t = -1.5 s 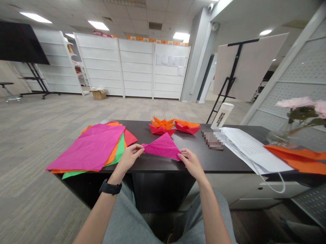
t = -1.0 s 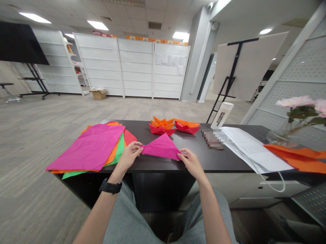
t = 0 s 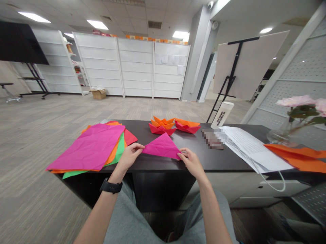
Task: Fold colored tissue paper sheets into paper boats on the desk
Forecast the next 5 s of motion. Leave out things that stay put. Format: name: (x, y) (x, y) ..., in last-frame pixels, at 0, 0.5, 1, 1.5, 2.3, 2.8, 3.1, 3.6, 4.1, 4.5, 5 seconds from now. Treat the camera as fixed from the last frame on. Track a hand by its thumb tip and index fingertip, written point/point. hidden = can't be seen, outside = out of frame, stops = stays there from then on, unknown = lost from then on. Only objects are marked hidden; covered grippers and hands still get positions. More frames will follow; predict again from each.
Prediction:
folded magenta tissue paper: (164, 147) (164, 147) (163, 148) (163, 146) (163, 147) (164, 136) (156, 143) (156, 144) (152, 145) (151, 147) (150, 152)
left hand: (144, 149)/(144, 148) (146, 151)/(144, 147) (147, 151)/(144, 149) (146, 151)/(145, 148) (145, 151)/(144, 150) (152, 154)/(151, 148) (158, 151)/(156, 149) (158, 153)/(157, 152) (158, 155)/(156, 151) (156, 154)/(155, 154) (154, 155)/(154, 153)
right hand: (178, 153)/(178, 153) (179, 152)/(178, 151) (180, 151)/(178, 150) (180, 151)/(177, 152) (181, 151)/(177, 152) (184, 148)/(178, 149) (173, 155)/(169, 155) (160, 164)/(156, 151) (160, 159)/(153, 152) (161, 161)/(153, 156) (145, 142)/(143, 132)

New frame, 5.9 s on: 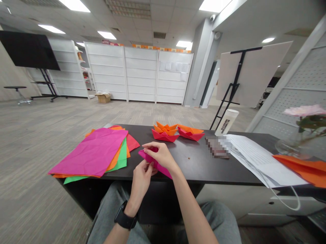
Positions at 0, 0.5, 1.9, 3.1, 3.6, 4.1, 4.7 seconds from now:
folded magenta tissue paper: (153, 160) (155, 161) (159, 160) (163, 166) stops
left hand: (155, 162)/(155, 161) (156, 162)/(156, 160) (157, 162)/(156, 162) (150, 164)/(161, 163) (151, 180)/(161, 175) (155, 184)/(165, 176) (154, 186)/(165, 175)
right hand: (145, 150)/(142, 147) (144, 149)/(142, 149) (170, 165)/(167, 151) (178, 166)/(167, 163) (175, 175)/(163, 170) (170, 179)/(163, 171) (168, 179)/(162, 168)

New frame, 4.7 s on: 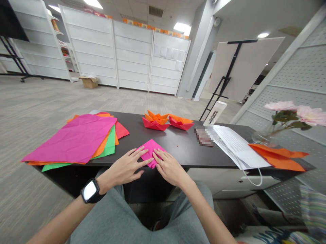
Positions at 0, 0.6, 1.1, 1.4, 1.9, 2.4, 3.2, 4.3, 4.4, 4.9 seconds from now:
folded magenta tissue paper: (151, 152) (151, 153) (153, 154) (152, 155) (152, 150) (153, 150) (153, 150) (145, 146) (142, 153) (152, 157)
left hand: (143, 171)/(154, 160) (144, 173)/(153, 164) (143, 161)/(146, 156) (143, 151)/(144, 151) (144, 148)/(148, 147) (149, 154)/(153, 149) (138, 154)/(142, 149) (147, 156)/(144, 150) (150, 160)/(147, 155) (144, 172)/(147, 158)
right hand: (157, 164)/(151, 154) (157, 166)/(152, 158) (156, 160)/(150, 156) (158, 147)/(156, 142) (156, 145)/(154, 143) (155, 148)/(149, 145) (166, 157)/(162, 148) (149, 172)/(148, 153) (149, 171)/(145, 156) (166, 165)/(156, 157)

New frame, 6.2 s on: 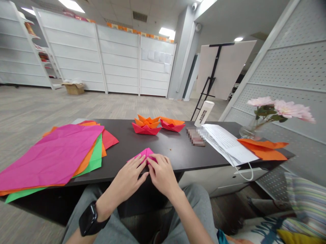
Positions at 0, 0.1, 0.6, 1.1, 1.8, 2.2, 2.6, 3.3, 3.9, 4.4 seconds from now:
folded magenta tissue paper: (146, 155) (147, 157) (148, 158) (146, 158) (143, 157) (144, 137) (144, 137) (147, 139) (149, 141) (150, 146)
left hand: (147, 173)/(149, 160) (147, 174)/(149, 161) (135, 176)/(141, 168) (124, 176)/(129, 169) (134, 164)/(137, 162) (145, 138)/(133, 126) (148, 138)/(143, 134) (145, 140)/(143, 138) (141, 139)/(144, 139) (143, 143)/(151, 143)
right hand: (151, 165)/(145, 159) (151, 172)/(144, 160) (156, 177)/(154, 162) (157, 177)/(155, 162) (149, 164)/(151, 161) (152, 143)/(150, 143) (146, 141)/(144, 142) (149, 142)/(149, 136) (158, 141)/(155, 139) (160, 144)/(152, 141)

